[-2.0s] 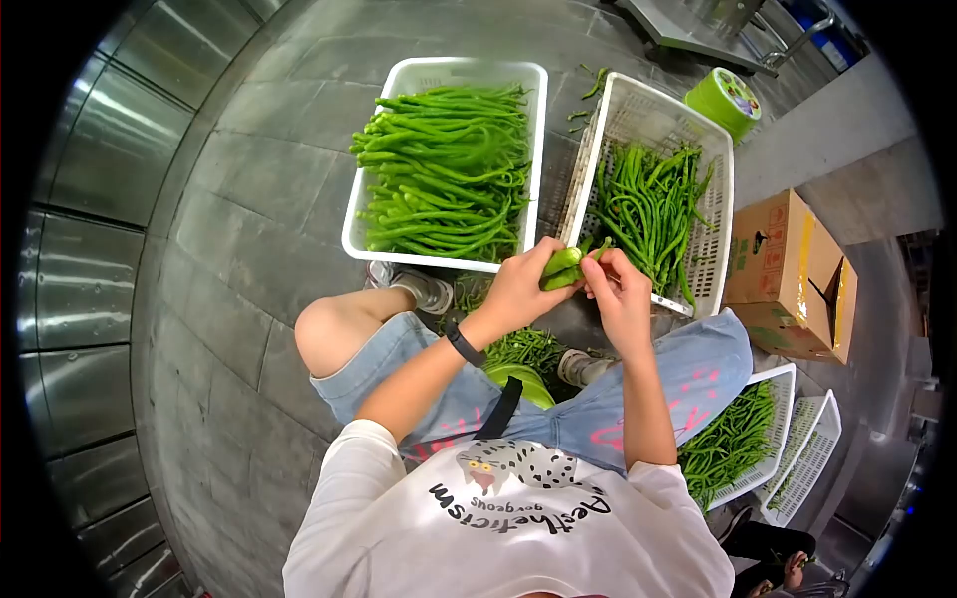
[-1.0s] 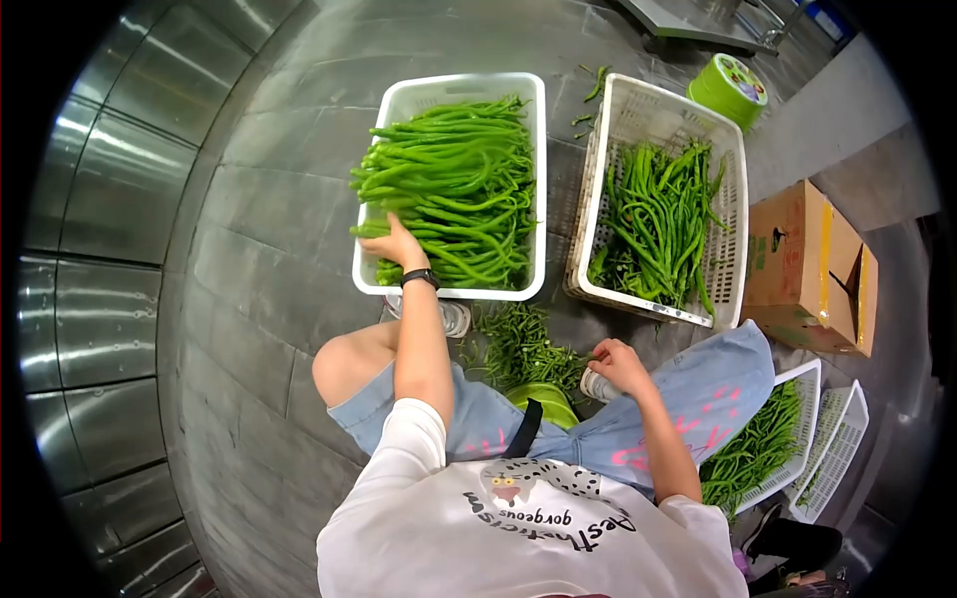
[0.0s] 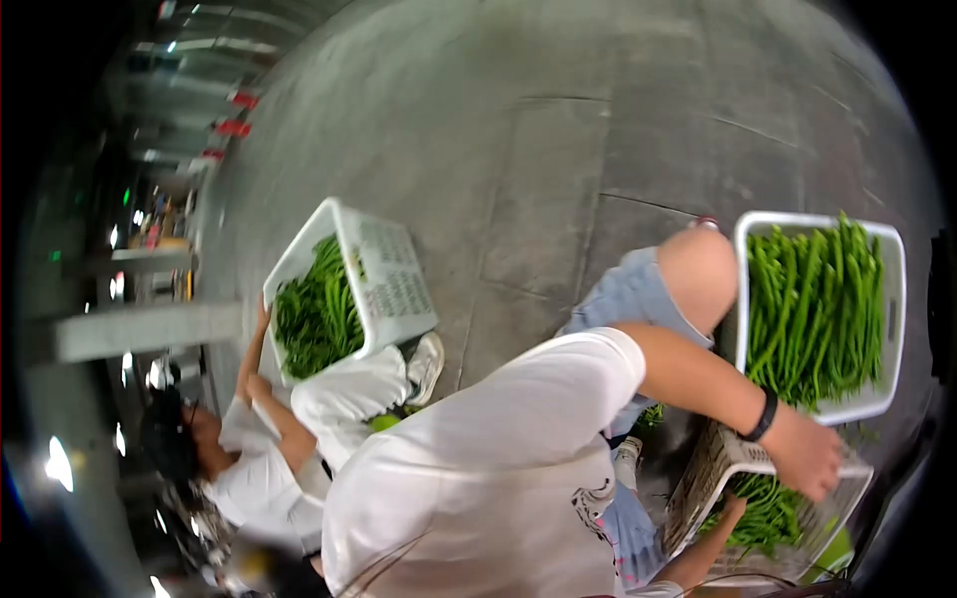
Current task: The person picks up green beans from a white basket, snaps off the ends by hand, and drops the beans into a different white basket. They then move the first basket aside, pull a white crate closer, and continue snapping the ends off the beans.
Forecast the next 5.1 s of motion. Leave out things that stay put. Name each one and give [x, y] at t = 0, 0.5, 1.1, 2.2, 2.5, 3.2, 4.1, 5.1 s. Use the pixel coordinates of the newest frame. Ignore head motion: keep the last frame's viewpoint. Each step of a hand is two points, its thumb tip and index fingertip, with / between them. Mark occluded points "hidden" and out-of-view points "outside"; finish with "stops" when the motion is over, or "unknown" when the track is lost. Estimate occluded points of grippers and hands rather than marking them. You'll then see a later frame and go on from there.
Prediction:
bunch of long green peppers: hidden hidden hidden [738, 541] [742, 529] [732, 530] [763, 459] [786, 460]
left hand: [801, 493]/[805, 488] [765, 525]/[770, 529] [720, 537]/[735, 550] [717, 559]/[735, 551] [735, 547]/[745, 541] [710, 540]/[725, 531] [823, 452]/[817, 447] [815, 476]/[816, 472]
right hand: [726, 489]/[736, 495] [717, 486]/[727, 491] [719, 485]/[726, 490] [741, 545]/[746, 535] [740, 557]/[744, 546] [750, 551]/[754, 545] [672, 505]/[680, 502] [747, 523]/[747, 519]

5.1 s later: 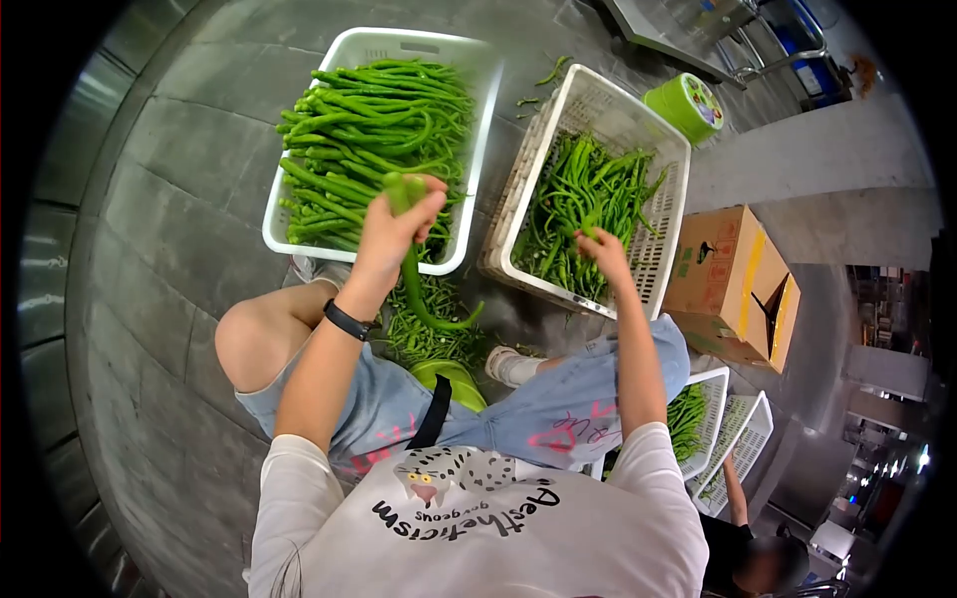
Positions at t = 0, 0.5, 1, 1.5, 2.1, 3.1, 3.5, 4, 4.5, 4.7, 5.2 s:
bunch of long green peppers: [408, 247] [500, 263] [517, 281] [513, 285] [398, 251] [478, 265] [484, 278] [385, 233] [353, 185] [370, 177] hidden
small handful of green peppers: [588, 233] [585, 264] [557, 271] [537, 294] [499, 314] hidden hidden hidden hidden hidden hidden
left hand: [439, 196]/[442, 192] [536, 268]/[550, 229] [529, 302]/[525, 271] [521, 310]/[523, 288] [430, 227]/[421, 220] [491, 294]/[481, 270] [495, 306]/[485, 289] [366, 181]/[367, 159] [309, 166]/[263, 184] [301, 157]/[255, 165] [484, 257]/[499, 253]
right hand: [580, 238]/[578, 236] [572, 272]/[566, 246] [556, 267]/[539, 269] [561, 267]/[535, 278] [494, 318]/[495, 317] [504, 307]/[516, 283] [525, 290]/[516, 285] [520, 336]/[528, 319] [524, 348]/[532, 331] [524, 344]/[529, 334] [555, 261]/[541, 234]

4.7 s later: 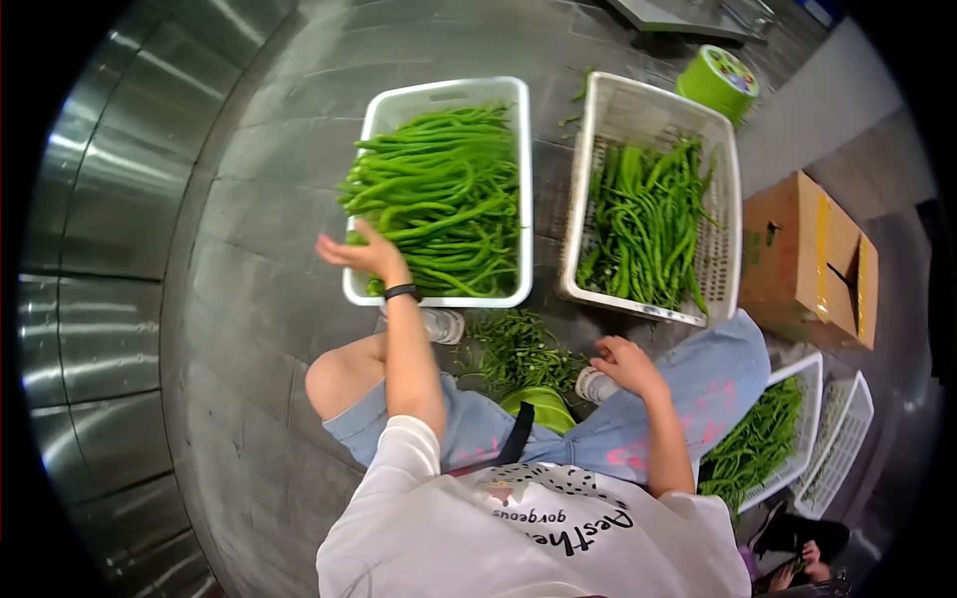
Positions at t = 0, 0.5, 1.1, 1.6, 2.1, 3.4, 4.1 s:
bunch of long green peppers: hidden hidden hidden hidden [649, 262] [555, 325] [554, 366]
left hand: [359, 222]/[320, 236] [528, 285]/[540, 279] [505, 271]/[512, 264] [515, 273]/[522, 263] [518, 293]/[527, 283] [557, 368]/[546, 292] [556, 397]/[556, 373]
right hand: [594, 361]/[600, 351] [621, 274]/[602, 250] [641, 228]/[636, 212] [633, 256]/[623, 242] [683, 224]/[684, 223] [534, 291]/[528, 276] [559, 366]/[562, 366]

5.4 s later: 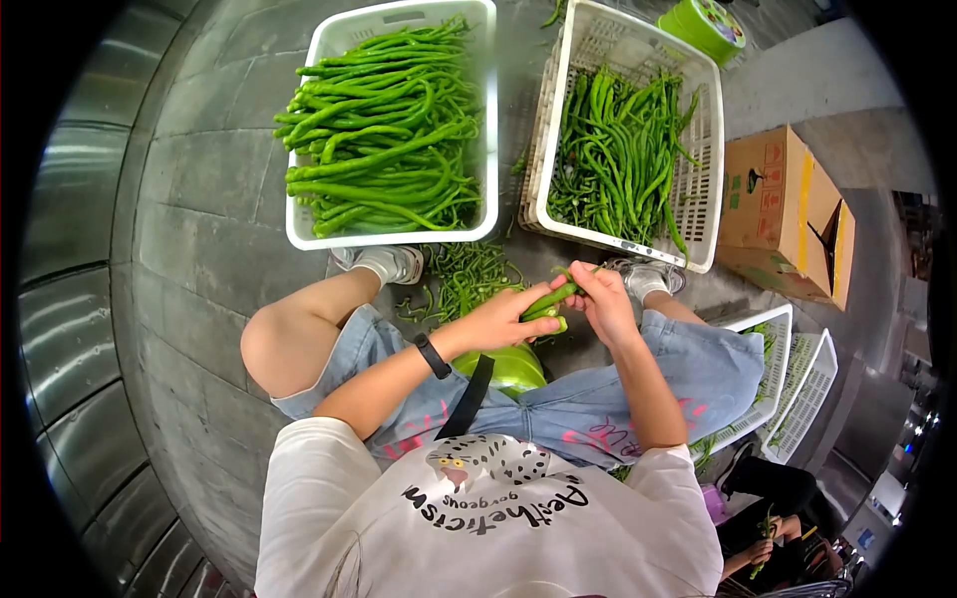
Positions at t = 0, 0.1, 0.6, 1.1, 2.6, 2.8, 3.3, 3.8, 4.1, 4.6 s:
bunch of long green peppers: [546, 305] [546, 307] [404, 242] [333, 202] [374, 162] stops
small green pepper: hidden hidden hidden hidden [544, 299] [537, 299] [550, 310] [531, 274] [513, 289] [409, 195]
left hand: [555, 329]/[565, 281] [555, 330]/[566, 285] [304, 179]/[351, 162] [271, 179]/[288, 155] [313, 200]/[282, 200] [371, 203]/[375, 197] [403, 183]/[404, 174] [510, 286]/[502, 255] [508, 306]/[509, 288] [419, 197]/[406, 188]
right hand: [575, 265]/[559, 282] [577, 264]/[560, 283] [523, 303]/[522, 265] [490, 177]/[486, 175] [537, 313]/[539, 291] [530, 313]/[526, 296] [548, 320]/[543, 307] [532, 274]/[524, 267] [532, 289]/[527, 284] [513, 339]/[523, 317]

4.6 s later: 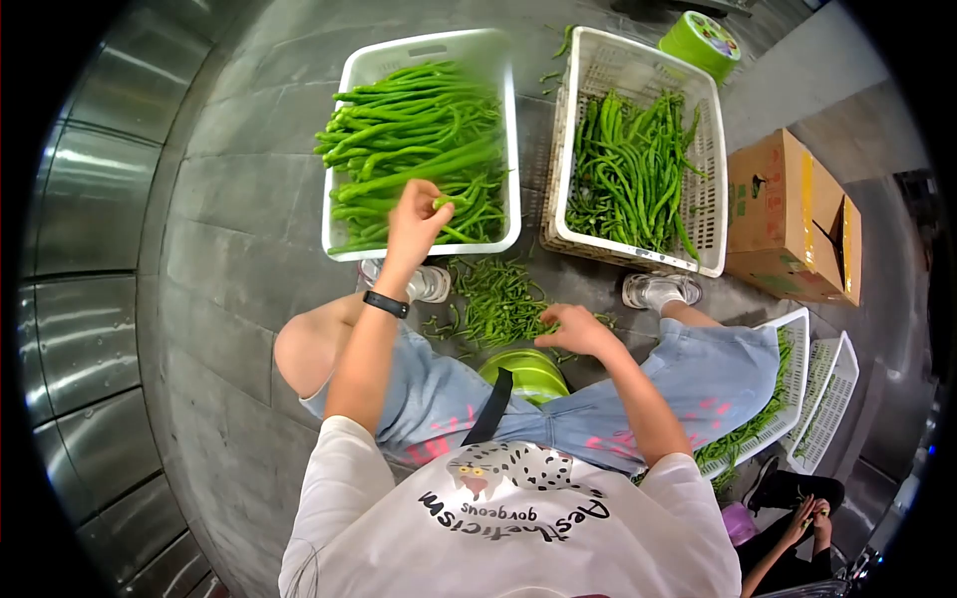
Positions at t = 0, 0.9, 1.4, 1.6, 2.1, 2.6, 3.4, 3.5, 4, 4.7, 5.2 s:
small green pepper: [441, 203] [457, 221] [464, 229] stops
bunch of long green peppers: hidden [668, 193] [674, 252] [597, 308] [537, 265] [525, 281] [532, 281] [530, 280] [535, 286] [546, 298] [491, 245]
left hand: [450, 203]/[439, 196] [491, 219]/[498, 202] [543, 250]/[569, 221] [570, 280]/[611, 252] [563, 302]/[566, 287] [553, 294]/[564, 270] [552, 289]/[565, 280] [549, 286]/[565, 280] [555, 292]/[569, 283] [544, 345]/[569, 319] [512, 234]/[522, 235]
right hand: [537, 339]/[546, 320] [653, 195]/[676, 198] [673, 223]/[664, 234] [592, 286]/[588, 276] [613, 261]/[598, 253] [567, 256]/[561, 256] [587, 254]/[579, 266] [604, 245]/[595, 264] [587, 251]/[580, 242] [641, 183]/[622, 187] [716, 211]/[719, 189]

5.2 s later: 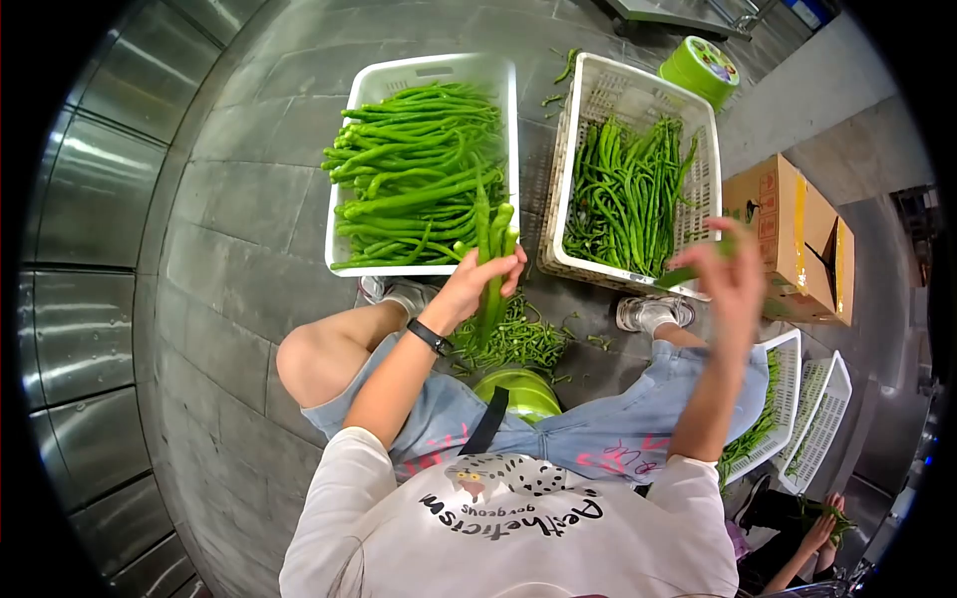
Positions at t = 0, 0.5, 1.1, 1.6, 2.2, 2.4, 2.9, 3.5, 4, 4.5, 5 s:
bunch of long green peppers: [492, 269] [513, 293] [514, 286] [517, 290] [518, 286] [521, 286] [528, 290] [426, 260] [412, 282] [434, 265] [505, 153]
left hand: [513, 259]/[521, 260] [538, 306]/[549, 276] [540, 301]/[540, 264] [545, 309]/[546, 271] [542, 309]/[543, 267] [540, 306]/[533, 261] [529, 309]/[523, 277] [369, 204]/[378, 205] [365, 223]/[383, 211] [411, 216]/[418, 217] [367, 201]/[362, 189]
right hand: [705, 241]/[709, 221] [559, 260]/[543, 270] [528, 297]/[545, 287] [543, 278]/[549, 283] [571, 287]/[563, 305] [555, 344]/[569, 346] [575, 279]/[568, 301] [561, 316]/[566, 309] [455, 310]/[461, 291] [456, 318]/[465, 269] [491, 180]/[498, 158]

